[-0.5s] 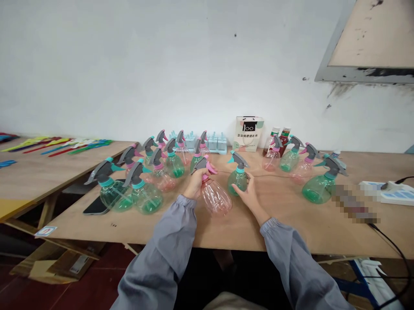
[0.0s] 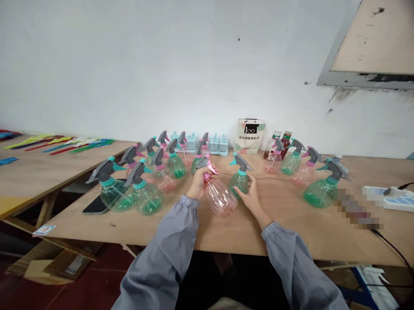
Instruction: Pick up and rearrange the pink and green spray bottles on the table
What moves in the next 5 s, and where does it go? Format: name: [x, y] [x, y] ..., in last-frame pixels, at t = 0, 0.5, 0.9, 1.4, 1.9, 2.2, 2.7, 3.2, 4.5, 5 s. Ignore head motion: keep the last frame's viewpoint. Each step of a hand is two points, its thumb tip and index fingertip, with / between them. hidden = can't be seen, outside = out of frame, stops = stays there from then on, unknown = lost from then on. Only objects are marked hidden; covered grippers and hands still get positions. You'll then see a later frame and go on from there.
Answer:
pink spray bottle: [217, 191] [217, 193] [191, 187] [188, 179] stops
green spray bottle: [240, 179] [240, 180] [239, 181] [240, 181] [239, 181] [235, 185] [221, 196] [218, 202] [223, 196] [221, 198]
pink spray bottle: [274, 159] [274, 159] [274, 159] [274, 159] [274, 159] [274, 159] [274, 159] [273, 159] [255, 182] [255, 182]
left hand: [211, 172]/[213, 169] [214, 174]/[216, 172] [198, 163]/[195, 166] [195, 160]/[185, 150] [184, 162]/[164, 155] [239, 178]/[219, 157] [229, 183]/[223, 167] [230, 192]/[230, 173] [220, 174]/[222, 172] [221, 177]/[222, 176]
right hand: [234, 187]/[245, 175] [234, 187]/[246, 175] [234, 188]/[246, 175] [234, 188]/[246, 175] [234, 188]/[246, 176] [227, 195]/[238, 178] [252, 175]/[260, 166] [266, 161]/[278, 156] [249, 189]/[259, 174] [249, 189]/[259, 174]

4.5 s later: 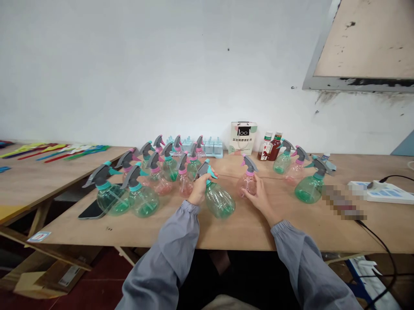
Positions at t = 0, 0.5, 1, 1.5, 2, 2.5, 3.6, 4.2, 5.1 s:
green spray bottle: [217, 195] [215, 197] [202, 199] [170, 203] stops
pink spray bottle: [248, 181] [248, 181] [248, 180] [248, 180] [248, 181] [238, 191] [217, 199] stops
green spray bottle: [310, 185] [310, 185] [310, 185] [310, 185] [310, 185] [310, 185] [253, 182] stops
left hand: [213, 174]/[216, 173] [214, 177]/[216, 176] [203, 179]/[208, 176] [174, 182]/[172, 175] [170, 202]/[121, 191] [248, 186]/[237, 171] [215, 181]/[215, 180] [211, 180]/[214, 177] [211, 181]/[212, 180]
right hand: [243, 189]/[252, 173] [243, 189]/[252, 173] [243, 188]/[252, 174] [243, 189]/[252, 174] [243, 189]/[252, 174] [231, 210]/[236, 187] [250, 185]/[261, 175] [251, 185]/[265, 175] [252, 186]/[264, 175]

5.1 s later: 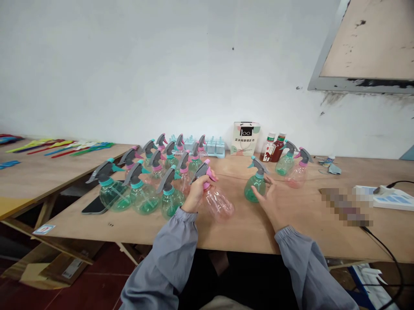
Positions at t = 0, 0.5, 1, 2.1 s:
pink spray bottle: [217, 196] [217, 189] [211, 187] [225, 158]
left hand: [212, 180]/[213, 180] [223, 173]/[223, 172] [223, 190]/[208, 173] [229, 166]/[218, 157]

